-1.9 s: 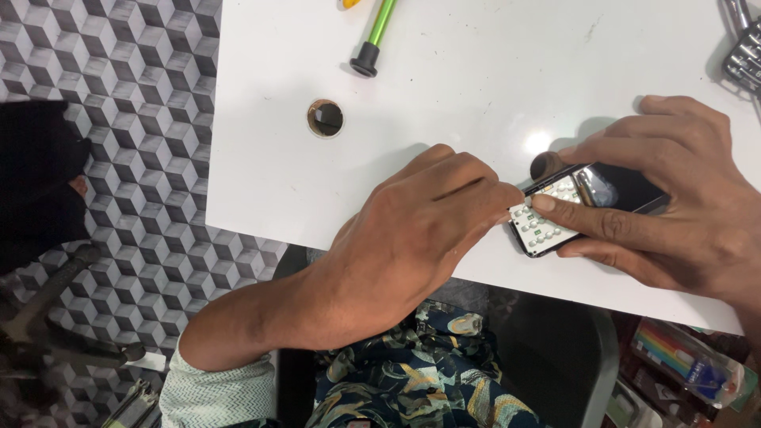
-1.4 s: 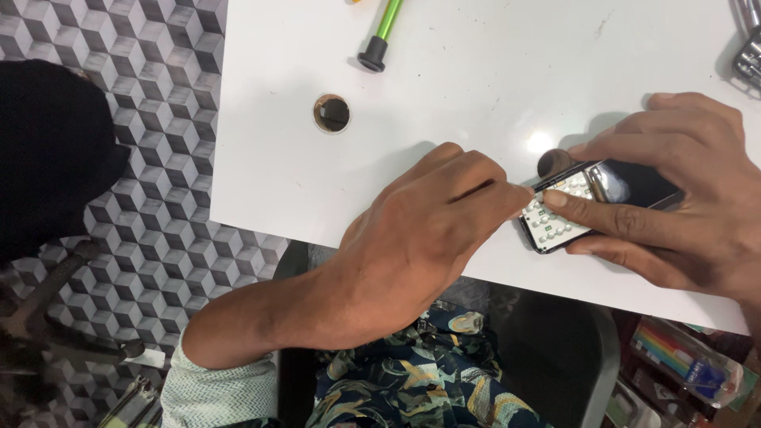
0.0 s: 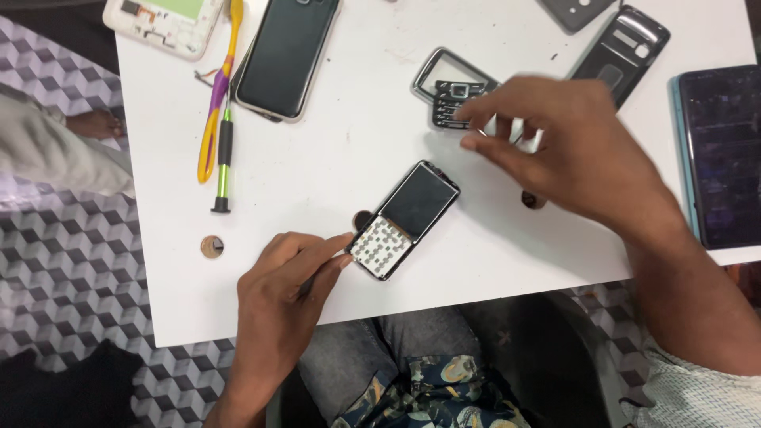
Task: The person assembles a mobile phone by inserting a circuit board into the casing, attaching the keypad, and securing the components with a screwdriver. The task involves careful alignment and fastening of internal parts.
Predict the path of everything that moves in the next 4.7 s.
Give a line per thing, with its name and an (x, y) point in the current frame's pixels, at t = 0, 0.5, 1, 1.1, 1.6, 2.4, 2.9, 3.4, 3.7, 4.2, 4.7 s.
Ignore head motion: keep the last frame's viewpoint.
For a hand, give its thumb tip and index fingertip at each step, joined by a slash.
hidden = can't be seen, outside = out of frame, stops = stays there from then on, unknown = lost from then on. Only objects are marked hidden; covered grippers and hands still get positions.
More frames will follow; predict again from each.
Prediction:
phone circuit board with screen and white keypad contacts: (398, 227) (399, 223) (400, 225) (399, 224) (397, 225) (395, 226) (394, 228) (398, 240) (398, 236) (373, 237) (374, 240)
black phone inner casing: (428, 229) (425, 231) (426, 230) (425, 230) (423, 229) (421, 230) (423, 231) (433, 229) (433, 229) (433, 229) (452, 227)
left hand: (346, 262)/(344, 231) (344, 262)/(347, 231) (343, 262)/(345, 229) (343, 262)/(342, 229) (341, 261)/(341, 231) (338, 262)/(340, 232) (340, 268)/(339, 233) (430, 272)/(389, 188) (427, 245)/(403, 184) (393, 250)/(385, 202) (399, 264)/(385, 206)
right hand: (466, 148)/(463, 114) (436, 212)/(446, 164) (437, 221)/(439, 164) (437, 220)/(440, 161) (435, 221)/(437, 168) (434, 225)/(433, 165) (441, 242)/(399, 166) (447, 227)/(409, 139) (473, 213)/(448, 133) (508, 199)/(479, 151) (518, 218)/(489, 187)

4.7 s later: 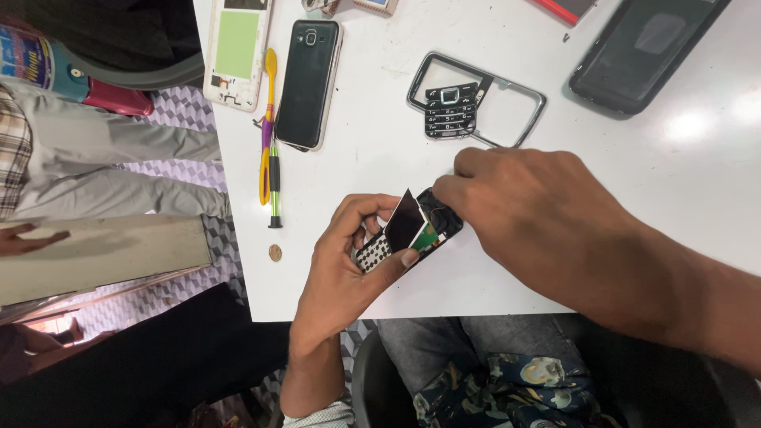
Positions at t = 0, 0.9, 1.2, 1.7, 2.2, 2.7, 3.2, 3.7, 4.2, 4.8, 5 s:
right hand: (483, 221)/(446, 193) (461, 210)/(430, 188) (451, 207)/(441, 197) (456, 208)/(436, 200) (455, 205)/(445, 201) (447, 204)/(439, 197) (462, 205)/(440, 202) (445, 223)/(436, 214) (461, 218)/(449, 208) (447, 228)/(442, 214) (447, 227)/(446, 221)

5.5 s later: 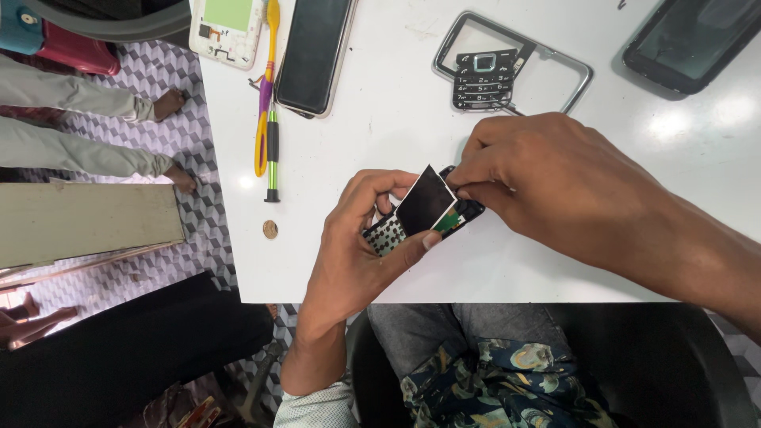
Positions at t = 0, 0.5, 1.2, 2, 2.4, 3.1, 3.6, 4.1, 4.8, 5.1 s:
phone circuit board with screen and white keypad contacts: (405, 221) (405, 223) (408, 224) (412, 224) (417, 227) (425, 227) (432, 228) (430, 228) (412, 230) (428, 226)
black phone inner casing: (466, 214) (467, 214) (468, 215) (457, 222) (463, 222) (465, 222) (467, 227) (459, 234) (432, 240) (438, 244)
left hand: (439, 245)/(421, 184) (439, 245)/(421, 186) (443, 247)/(424, 185) (452, 252)/(424, 174) (447, 251)/(429, 182) (448, 251)/(428, 183) (440, 258)/(430, 193) (406, 243)/(403, 190) (405, 278)/(368, 229) (407, 277)/(375, 234)
right hand: (464, 199)/(454, 187) (460, 197)/(456, 186) (465, 202)/(458, 191) (447, 199)/(456, 156) (461, 186)/(457, 154) (461, 207)/(459, 157) (474, 208)/(458, 150) (479, 218)/(458, 160) (510, 247)/(464, 163) (454, 269)/(422, 212)

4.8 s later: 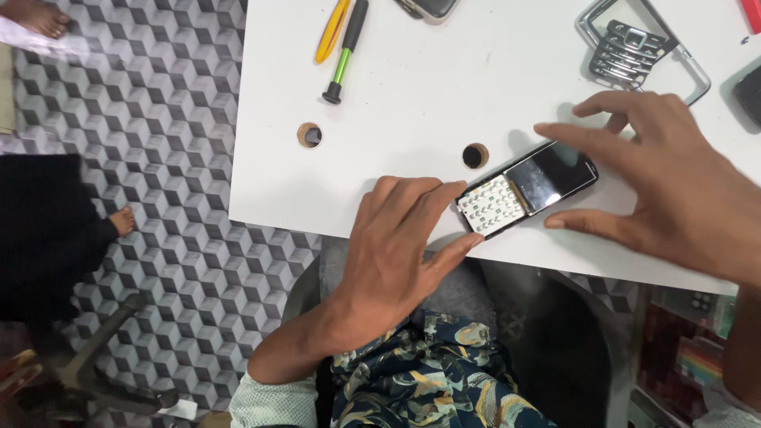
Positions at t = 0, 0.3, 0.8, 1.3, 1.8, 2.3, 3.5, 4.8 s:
black phone inner casing: (545, 208) (523, 214) (519, 222) (523, 224) (526, 224) (526, 225) (544, 217) (547, 205)
left hand: (479, 246)/(459, 182) (477, 245)/(455, 189) (467, 237)/(460, 190) (476, 234)/(471, 188) (478, 234)/(472, 193) (481, 235)/(481, 192) (488, 244)/(470, 187) (482, 232)/(477, 188)
right hand: (564, 231)/(542, 136) (516, 243)/(497, 177) (522, 239)/(489, 208) (527, 244)/(490, 212) (527, 247)/(498, 214) (528, 246)/(499, 217) (536, 252)/(512, 244) (539, 250)/(504, 225)

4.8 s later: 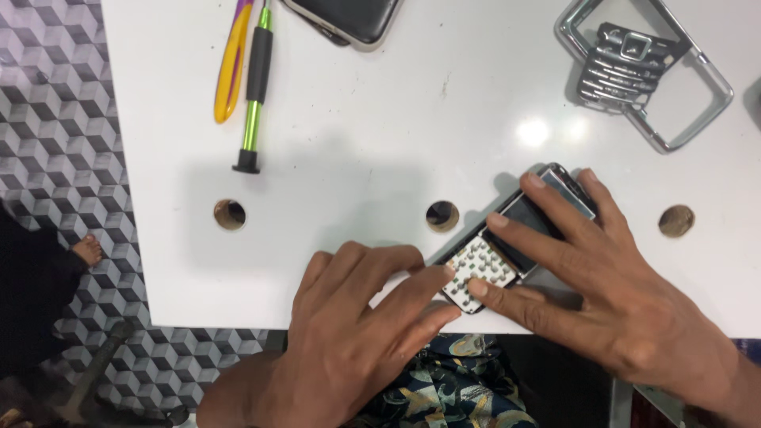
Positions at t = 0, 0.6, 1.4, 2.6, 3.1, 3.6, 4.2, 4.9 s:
phone circuit board with screen and white keypad contacts: (503, 253) (508, 243) (518, 240) (535, 239) (548, 230) (540, 238) (530, 232) (500, 244)
black phone inner casing: (528, 272) (535, 261) (542, 250) (554, 252) (560, 250) (558, 253) (553, 247) (533, 261)
tiny screw: outside outside outside outside hidden hidden hidden (429, 293)
left hand: (454, 315)/(441, 266) (366, 284)/(365, 274) (273, 183)/(247, 150) (583, 87)/(609, 43) outside outside outside (421, 303)/(422, 288)
right hand: (524, 315)/(480, 297) (533, 309)/(483, 285) (543, 281)/(494, 280) (558, 284)/(504, 276) (560, 278)/(509, 270) (557, 281)/(506, 272) (549, 274)/(503, 270) (531, 294)/(475, 287)

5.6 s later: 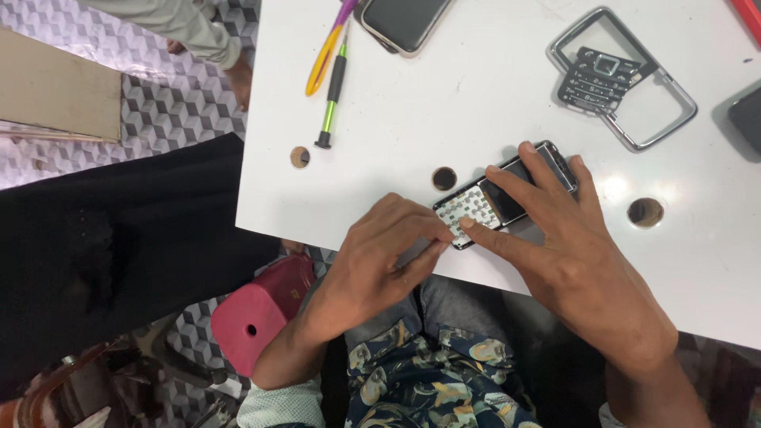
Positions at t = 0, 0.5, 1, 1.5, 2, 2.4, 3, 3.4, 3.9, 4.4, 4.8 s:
left hand: (442, 251)/(445, 232) (455, 254)/(456, 240) (454, 254)/(460, 238) (455, 255)/(458, 238) (452, 256)/(458, 236) (447, 254)/(454, 238) (449, 263)/(458, 237) (445, 258)/(453, 236) (447, 260)/(456, 235) (409, 244)/(426, 228) (350, 158)/(320, 118)

